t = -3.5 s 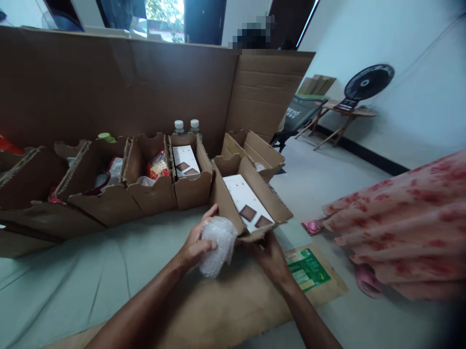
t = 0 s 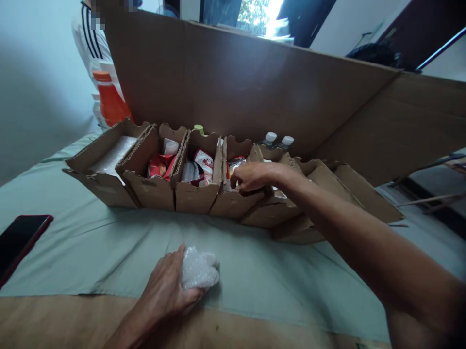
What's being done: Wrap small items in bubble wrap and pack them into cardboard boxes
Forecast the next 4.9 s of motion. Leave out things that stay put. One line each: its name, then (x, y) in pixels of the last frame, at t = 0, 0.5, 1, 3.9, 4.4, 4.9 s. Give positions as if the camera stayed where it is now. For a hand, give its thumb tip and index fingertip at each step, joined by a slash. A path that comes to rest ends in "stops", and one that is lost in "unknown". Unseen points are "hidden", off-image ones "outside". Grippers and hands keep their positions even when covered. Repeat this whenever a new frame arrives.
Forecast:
bunch of bubble wrap: (199, 269) (179, 281) (167, 273) hidden outside outside
small bubble wrap piece: (233, 182) (252, 164) hidden hidden hidden hidden
flat folded bubble wrap sheet: (115, 155) (115, 155) (115, 155) (68, 101) (21, 211) (28, 188)
left hand: (197, 284)/(189, 249) (176, 292)/(180, 263) (162, 300)/(164, 239) unknown
right hand: (240, 191)/(235, 191) (269, 163)/(263, 163) (198, 170)/(190, 170) (87, 93)/(87, 84) (25, 194)/(42, 189) (85, 234)/(98, 224)

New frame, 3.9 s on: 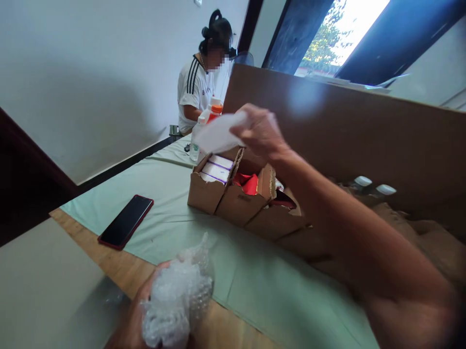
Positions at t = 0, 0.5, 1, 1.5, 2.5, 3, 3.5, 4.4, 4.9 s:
cardboard box with red and pink packets: (441, 242) (441, 242) (441, 242) (441, 242) (441, 242) (441, 242) (441, 242) outside hidden
bunch of bubble wrap: hidden (90, 288) (93, 245) (173, 186) (177, 185) stops
flat folded bubble wrap sheet: (218, 133) (153, 198) (157, 182) hidden hidden hidden hidden hidden hidden
right hand: (232, 129)/(230, 122) (162, 187)/(166, 185) (186, 230)/(188, 223) (196, 242)/(192, 235) (195, 243)/(190, 239) (187, 251)/(183, 248) outside outside outside

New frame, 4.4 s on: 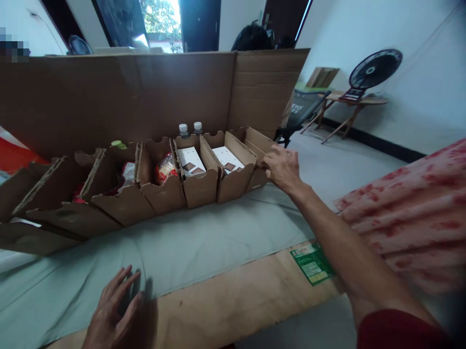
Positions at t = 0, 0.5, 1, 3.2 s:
cardboard box with red and pink packets: (259, 155) (273, 212) (244, 223) hidden
left hand: (135, 292)/(139, 275) (137, 292)/(142, 275) (176, 280)/(171, 248) unknown
right hand: (267, 164)/(262, 163) (245, 211)/(246, 214) (298, 208)/(292, 209) unknown

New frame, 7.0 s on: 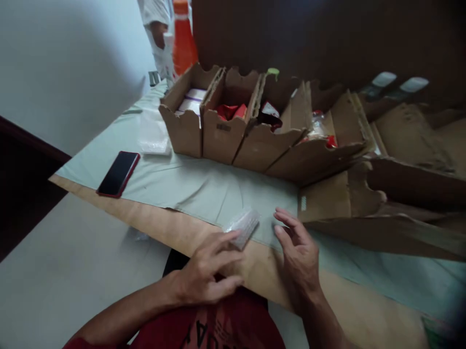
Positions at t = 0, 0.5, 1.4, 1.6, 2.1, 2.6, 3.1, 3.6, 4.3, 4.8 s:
long bubble wrap strip: (242, 229) (254, 229) (279, 244) (270, 243) (259, 229) (244, 226) (249, 230) (261, 245) (262, 226) (255, 215)
left hand: (236, 271)/(244, 251) (245, 239)/(247, 220) (227, 217)/(228, 217) (208, 216)/(208, 215) (206, 202)/(210, 195) (206, 212)/(211, 209) (197, 211)/(195, 211) (240, 179)/(248, 176) (237, 258)/(247, 236) (236, 219)/(241, 199)
right hand: (274, 224)/(272, 214) (255, 245)/(269, 216) (333, 255)/(335, 242) (342, 252)/(341, 243) (325, 249)/(325, 238) (279, 250)/(275, 236) (305, 244)/(304, 242) (285, 312)/(285, 279) (304, 278)/(275, 246) (261, 257)/(254, 238)

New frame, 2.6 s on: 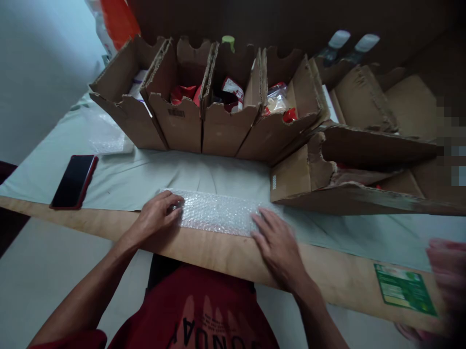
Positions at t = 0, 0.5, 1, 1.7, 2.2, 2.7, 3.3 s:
long bubble wrap strip: (217, 213) (222, 217) (231, 230) (228, 211) (225, 201) (220, 207) (220, 216)
left hand: (177, 207)/(183, 203) (167, 208)/(166, 208) (205, 167)/(213, 162) (207, 248)/(216, 225) (208, 208)/(211, 187) (206, 231)/(214, 218) (206, 234)/(214, 221)
right hand: (251, 230)/(248, 217) (274, 220)/(276, 218) (257, 287)/(257, 257) (265, 256)/(243, 228) (234, 241)/(225, 225) (238, 231)/(231, 224) (232, 232)/(224, 225)

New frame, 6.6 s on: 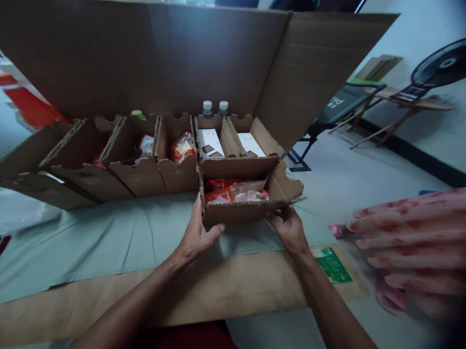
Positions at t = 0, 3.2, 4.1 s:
cardboard box with red and pink packets: (246, 194) (287, 252) (292, 164)
left hand: (223, 221)/(208, 191) (246, 331)/(243, 261) (216, 270)/(228, 254)
right hand: (265, 211)/(269, 203) (280, 314)/(281, 299) (292, 190)/(293, 180)

